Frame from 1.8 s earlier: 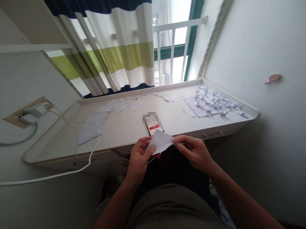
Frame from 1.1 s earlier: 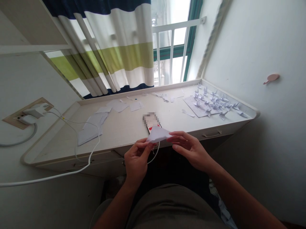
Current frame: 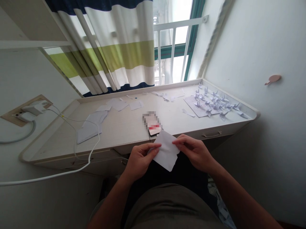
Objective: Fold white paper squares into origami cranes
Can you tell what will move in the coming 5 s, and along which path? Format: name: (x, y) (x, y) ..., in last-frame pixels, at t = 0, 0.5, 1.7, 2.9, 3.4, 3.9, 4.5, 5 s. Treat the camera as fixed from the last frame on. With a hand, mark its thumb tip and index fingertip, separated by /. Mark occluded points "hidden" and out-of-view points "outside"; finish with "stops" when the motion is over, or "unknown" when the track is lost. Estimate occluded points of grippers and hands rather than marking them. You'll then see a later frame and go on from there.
white paper square: (166, 151) (167, 153) (168, 144) (171, 144) stops
left hand: (159, 148)/(161, 145) (159, 159)/(164, 153) (164, 151)/(158, 149) (172, 156)/(174, 158) (174, 161)/(170, 160) (173, 159)/(173, 161) stops
right hand: (177, 143)/(172, 144) (180, 149)/(175, 148) (178, 141)/(181, 138) (167, 150)/(173, 132) (166, 151)/(171, 136) (166, 151)/(169, 137) (166, 148)/(165, 145) (166, 147)/(166, 148)

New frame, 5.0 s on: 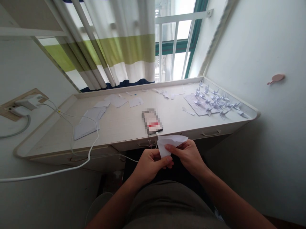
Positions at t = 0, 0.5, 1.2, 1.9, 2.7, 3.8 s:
left hand: (174, 157)/(172, 160) (169, 152)/(171, 161) (168, 152)/(170, 158) (169, 152)/(169, 155) (167, 152)/(166, 156) (160, 154)/(160, 154)
right hand: (166, 145)/(165, 146) (166, 142)/(165, 143) (169, 141)/(167, 144) (169, 139)/(167, 145) (177, 135)/(170, 139) (182, 135)/(174, 135)

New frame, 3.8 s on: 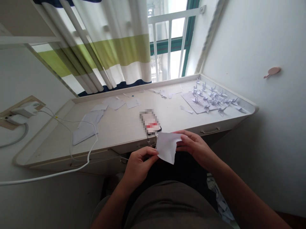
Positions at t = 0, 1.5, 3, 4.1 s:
white paper square: (167, 146) (163, 143) (153, 139) (160, 144)
left hand: (159, 155)/(159, 155) (152, 153)/(150, 153) (153, 150)/(154, 153) (158, 147)/(156, 147)
right hand: (180, 135)/(172, 135) (175, 143)/(173, 134) (162, 132)/(163, 122) (167, 138)/(165, 142)

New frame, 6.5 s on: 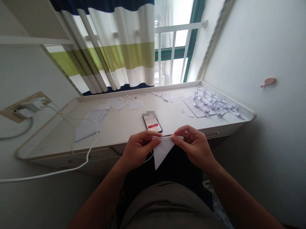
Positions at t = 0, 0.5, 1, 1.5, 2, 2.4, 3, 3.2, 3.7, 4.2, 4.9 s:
white paper square: (162, 149) (160, 151) (160, 152) (160, 151) (156, 136) (157, 131) (160, 128) (159, 129) (159, 134) (163, 136) (161, 136)
left hand: (161, 141)/(162, 137) (163, 142)/(164, 143) (167, 142)/(166, 144) (164, 142)/(164, 144) (158, 127)/(158, 129) (157, 122)/(157, 123) (161, 125)/(160, 117) (161, 123)/(159, 113) (159, 124)/(146, 120) (160, 126)/(149, 132) (162, 131)/(160, 126)
right hand: (171, 138)/(174, 137) (169, 141)/(168, 142) (168, 140)/(167, 143) (168, 141)/(168, 147) (167, 126)/(166, 130) (169, 122)/(165, 121) (172, 118)/(170, 123) (171, 119)/(169, 125) (169, 126)/(168, 111) (171, 123)/(177, 121) (173, 127)/(171, 124)

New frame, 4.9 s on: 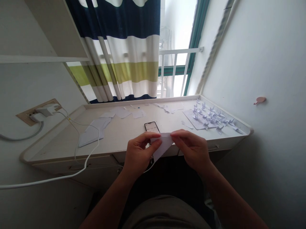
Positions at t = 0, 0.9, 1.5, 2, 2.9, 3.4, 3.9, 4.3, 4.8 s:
white paper square: (162, 144) (160, 141) (160, 148) (161, 149) (164, 154) (167, 156) (170, 154) (171, 153) (174, 149)
left hand: (163, 141)/(161, 136) (158, 140)/(160, 140) (161, 145)/(164, 144) (159, 145)/(159, 146) (162, 147)/(160, 149) (163, 150)/(161, 151) (168, 148)/(166, 150) (169, 147)/(167, 150) (169, 143)/(167, 150)
right hand: (172, 137)/(171, 134) (168, 139)/(167, 138) (168, 142)/(165, 143) (171, 140)/(170, 143) (172, 142)/(165, 145) (175, 140)/(175, 150) (170, 145)/(168, 145) (169, 142)/(168, 145) (175, 136)/(172, 144)

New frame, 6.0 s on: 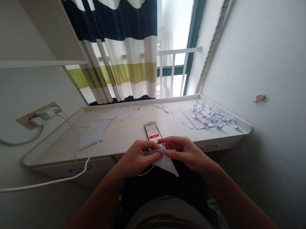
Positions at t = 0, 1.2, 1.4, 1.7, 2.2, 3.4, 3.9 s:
white paper square: (165, 162) (160, 162) (160, 163) (161, 171) (162, 177) (162, 179) (162, 180)
left hand: (163, 153)/(164, 155) (161, 154)/(161, 154) (164, 154)/(162, 156) (165, 160)/(162, 162) (164, 164)/(162, 167) (166, 170)/(163, 170) (166, 168)/(164, 169)
right hand: (164, 153)/(157, 143) (162, 152)/(164, 153) (162, 155)/(164, 156) (162, 160)/(167, 163) (164, 160)/(168, 165) (165, 165)/(170, 172) (169, 164)/(170, 171)

